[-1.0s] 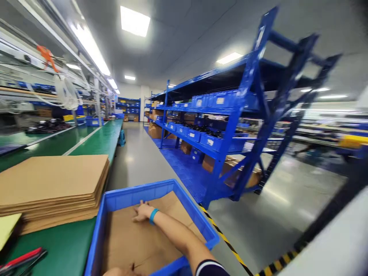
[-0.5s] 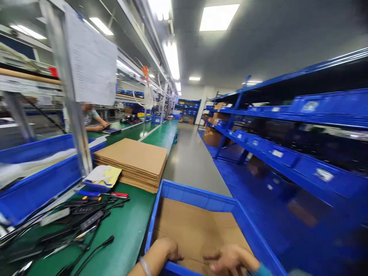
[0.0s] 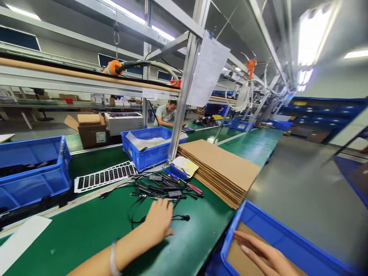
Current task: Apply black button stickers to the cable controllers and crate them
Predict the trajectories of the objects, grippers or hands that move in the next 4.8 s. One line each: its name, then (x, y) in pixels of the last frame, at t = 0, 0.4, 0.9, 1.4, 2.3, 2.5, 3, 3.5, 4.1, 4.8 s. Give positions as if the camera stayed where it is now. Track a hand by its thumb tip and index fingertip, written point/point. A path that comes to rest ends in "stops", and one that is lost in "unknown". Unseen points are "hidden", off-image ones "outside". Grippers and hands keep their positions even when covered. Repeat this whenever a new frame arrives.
first bunch of black cable controllers: (164, 224) (138, 233) (130, 236) (129, 239) (132, 235) (133, 236) (133, 234) (133, 233) (132, 229) (124, 229)
left hand: (172, 233)/(174, 209) (128, 239)/(138, 229) (125, 247)/(137, 231) (128, 254)/(133, 240) (126, 254)/(138, 225) (126, 255)/(139, 224) (126, 251)/(139, 223) (126, 254)/(139, 224) (125, 253)/(137, 219) (114, 233)/(114, 203)
right hand: (241, 247)/(230, 234) (155, 197)/(150, 193) (145, 193)/(143, 195) (133, 220)/(134, 226) (150, 196)/(147, 199) (153, 182)/(153, 185) (148, 190)/(145, 187) (151, 183)/(150, 180) (145, 211)/(140, 213) (123, 247)/(131, 211)

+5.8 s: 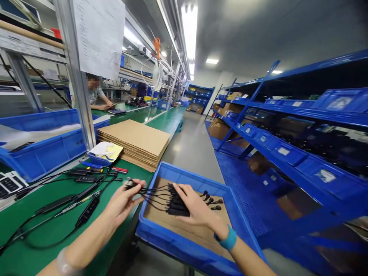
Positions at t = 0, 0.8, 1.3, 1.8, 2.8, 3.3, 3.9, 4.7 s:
first bunch of black cable controllers: (178, 201) (187, 195) (172, 196) stops
second bunch of black cable controllers: hidden (86, 212) (63, 246) (55, 249) (47, 240) (52, 241) (55, 238) (51, 236)
black cable controller: (55, 205) (55, 205) (55, 205) (55, 205) (48, 215) hidden hidden hidden
black cable controller: hidden (86, 183) (86, 183) (86, 183) (86, 183) (78, 202) hidden hidden
left hand: (142, 186)/(140, 182) (87, 244)/(97, 227) (40, 263)/(59, 247) (34, 268)/(45, 257) (24, 260)/(42, 240) (43, 256)/(54, 227) (45, 257)/(54, 224) (44, 259)/(48, 220)
right hand: (176, 218)/(173, 184) (186, 199)/(185, 191) (94, 191)/(89, 189) (60, 225)/(62, 228) (54, 218)/(46, 218) (71, 205)/(72, 204) (72, 192)/(68, 194) (67, 200)/(59, 199)

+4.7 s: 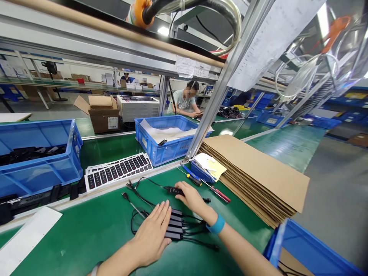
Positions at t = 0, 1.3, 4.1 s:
second bunch of black cable controllers: (174, 224) (202, 267) hidden
white strip with black button stickers: (30, 239) hidden outside
left hand: (167, 239)/(175, 209) (192, 265)/(205, 243) outside
right hand: (178, 194)/(174, 190) (204, 233)/(191, 247) outside/(113, 273)

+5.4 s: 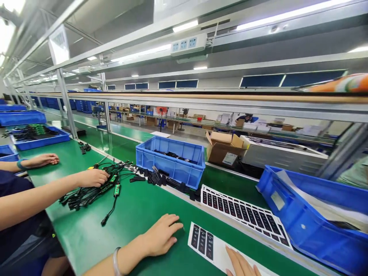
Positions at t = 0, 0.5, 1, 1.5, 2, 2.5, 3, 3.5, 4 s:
pile of black plastic covers: (155, 178) (155, 178) (158, 176) (161, 182) (162, 193) (160, 194) (166, 199) (157, 199) (177, 193)
left hand: (174, 242)/(184, 228) (168, 233)/(178, 223) (148, 168)/(146, 166) (158, 182)/(158, 180) (141, 163)/(138, 161) (140, 163)/(141, 160) (159, 175)/(157, 172) (124, 179)/(115, 167) (125, 191)/(119, 178)

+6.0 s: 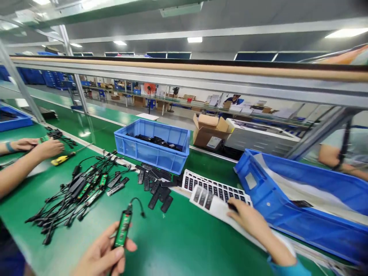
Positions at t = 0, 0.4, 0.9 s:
black plastic controller cover: (232, 207) (168, 216) (163, 234)
right hand: (231, 214)/(227, 208) (165, 219)/(161, 215) (158, 229)/(158, 224)

